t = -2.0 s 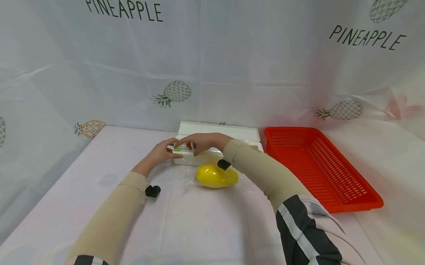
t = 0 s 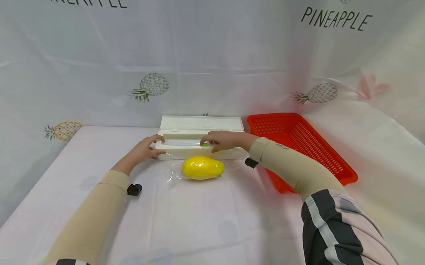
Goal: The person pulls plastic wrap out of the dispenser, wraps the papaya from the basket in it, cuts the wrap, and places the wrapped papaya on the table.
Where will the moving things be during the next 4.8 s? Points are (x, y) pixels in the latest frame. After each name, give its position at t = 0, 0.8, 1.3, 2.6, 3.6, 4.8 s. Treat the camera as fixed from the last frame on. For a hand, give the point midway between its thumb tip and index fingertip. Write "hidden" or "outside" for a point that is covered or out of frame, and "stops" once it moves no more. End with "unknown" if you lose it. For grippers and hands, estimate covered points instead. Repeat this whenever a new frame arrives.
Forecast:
green slide cutter: (205, 145) (224, 145) (228, 145) (237, 145) hidden hidden
right hand: (206, 151) (229, 152) (233, 152) (241, 148) (226, 150) (215, 152)

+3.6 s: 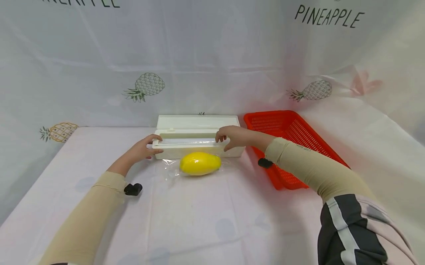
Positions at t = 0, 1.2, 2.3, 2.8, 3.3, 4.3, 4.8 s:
yellow papaya: (200, 163) (200, 163) (199, 174) (195, 172) (194, 172) (197, 177) (196, 172)
clear plastic wrap sheet: (198, 161) (195, 166) (194, 170) (192, 169) (195, 170) (197, 174) (197, 170)
left hand: (161, 146) (160, 151) (175, 156) (182, 158) (187, 165) stops
right hand: (222, 149) (211, 151) (207, 164) (204, 162) (203, 163) (204, 168) (204, 167)

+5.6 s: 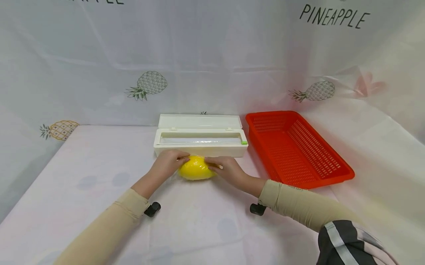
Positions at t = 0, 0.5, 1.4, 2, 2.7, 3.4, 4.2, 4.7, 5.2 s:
yellow papaya: (197, 168) (198, 168) (197, 170) (192, 171) (195, 178) (201, 185) (200, 182) stops
clear plastic wrap sheet: (197, 168) (198, 168) (197, 170) (193, 172) (195, 179) (198, 191) (198, 188) stops
left hand: (189, 159) (191, 167) (191, 169) (187, 170) (192, 179) (200, 178) (200, 181) (200, 175) (201, 175)
right hand: (206, 167) (207, 167) (197, 166) (194, 171) (198, 177) (208, 186) (210, 185) (208, 223) (198, 224)

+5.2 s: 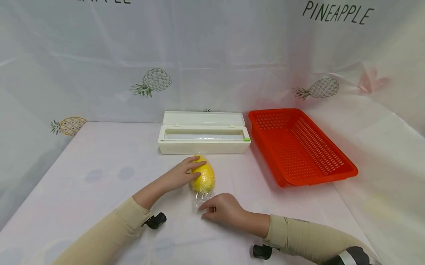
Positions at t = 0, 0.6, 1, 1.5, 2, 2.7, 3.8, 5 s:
right hand: (201, 218) (202, 212) (199, 213) (202, 209) (208, 210) (206, 200) (209, 178) (213, 177)

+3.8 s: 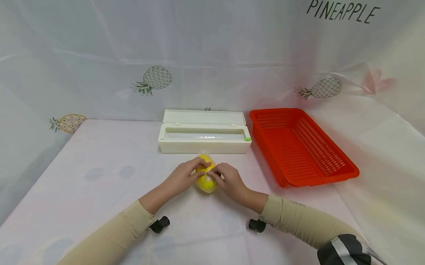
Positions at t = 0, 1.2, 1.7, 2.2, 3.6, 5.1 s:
clear plastic wrap sheet: (206, 174) (208, 175) (207, 174) (206, 174) (208, 183) (204, 185)
left hand: (208, 172) (209, 178) (207, 180) (206, 182) (201, 166) (207, 165)

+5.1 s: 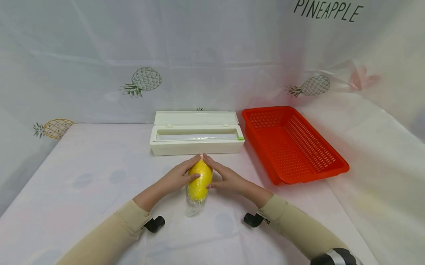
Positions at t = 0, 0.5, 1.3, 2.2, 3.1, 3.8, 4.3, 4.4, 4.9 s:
clear plastic wrap sheet: (198, 186) (200, 186) (204, 183) (206, 180) (203, 181) (201, 182) (203, 178) (203, 177) (203, 174)
left hand: (200, 166) (201, 163) (204, 164) (203, 158) (203, 158) (205, 170) (206, 168) (206, 168) (206, 179)
right hand: (204, 174) (212, 181) (214, 210) (213, 205) (213, 206) (205, 208) (208, 196) (209, 192) (210, 178)

